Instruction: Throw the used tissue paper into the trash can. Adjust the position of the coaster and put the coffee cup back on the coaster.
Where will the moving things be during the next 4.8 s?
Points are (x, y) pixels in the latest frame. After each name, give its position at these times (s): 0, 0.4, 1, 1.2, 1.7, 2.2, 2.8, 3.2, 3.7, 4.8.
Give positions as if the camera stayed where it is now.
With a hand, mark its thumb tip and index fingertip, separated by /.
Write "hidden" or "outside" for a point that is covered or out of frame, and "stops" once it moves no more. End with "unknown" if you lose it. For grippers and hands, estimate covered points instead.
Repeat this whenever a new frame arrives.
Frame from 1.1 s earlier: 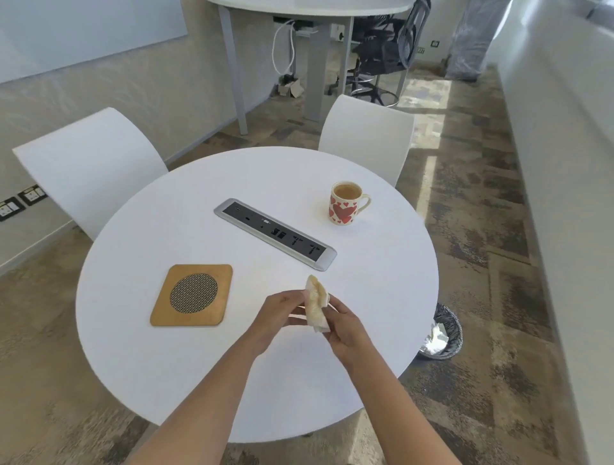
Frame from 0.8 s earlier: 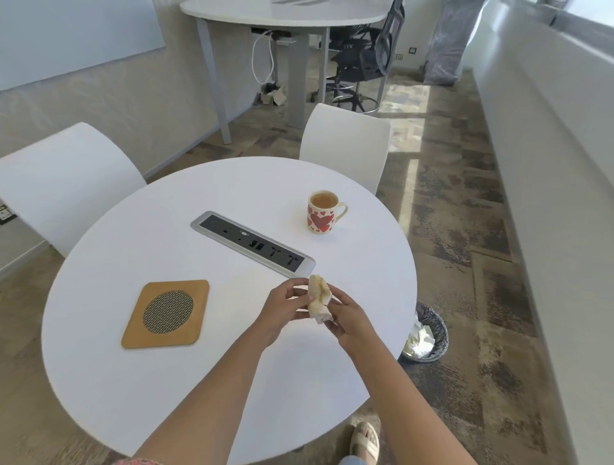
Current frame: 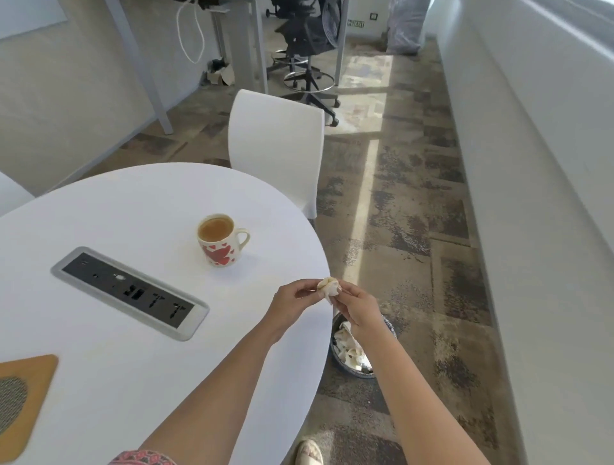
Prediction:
crumpled stained tissue: (329, 287) (389, 285) hidden hidden hidden hidden hidden hidden hidden hidden
square wooden coaster with mesh center: (11, 403) (11, 403) (11, 403) (11, 403) (11, 403) (11, 403) (19, 401) (35, 396) (91, 372) (169, 390)
left hand: (325, 294)/(328, 284) (337, 283)/(339, 277) (304, 279)/(306, 270) (298, 283)/(300, 273) (256, 298)/(260, 286) (62, 362)/(68, 345) outside outside outside (63, 457)/(84, 442)
right hand: (334, 293)/(329, 284) (396, 290)/(396, 284) (404, 311)/(399, 294) (389, 301)/(388, 299) (305, 271)/(307, 275) (105, 345)/(111, 338) (8, 426)/(33, 403) (3, 419)/(52, 384) (69, 390)/(98, 366) (156, 416)/(182, 388)

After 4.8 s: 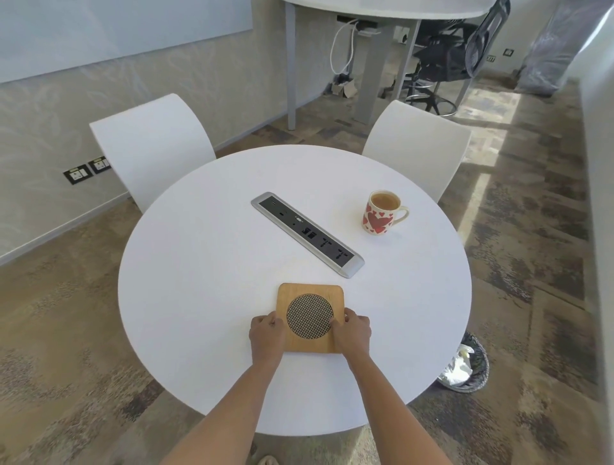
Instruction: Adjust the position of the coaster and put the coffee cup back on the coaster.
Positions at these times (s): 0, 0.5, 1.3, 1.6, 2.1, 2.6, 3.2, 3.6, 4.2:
coffee mug with red hearts: (382, 213) (382, 213) (382, 213) (382, 213) (384, 208) (384, 208) (376, 206) (353, 222) (317, 275)
left hand: (275, 320)/(283, 317) (279, 319)/(279, 310) (338, 225)/(333, 208) (374, 219)/(361, 196) (393, 222)/(374, 194) (395, 218)/(378, 195) (388, 217)/(370, 190) (364, 237)/(348, 202) (327, 293)/(311, 252)
right hand: (333, 319)/(345, 309) (337, 318)/(346, 306) (391, 225)/(404, 216) (401, 216)/(411, 204) (401, 214)/(400, 214) (403, 213)/(399, 214) (397, 210)/(394, 211) (375, 228)/(372, 229) (341, 282)/(339, 282)

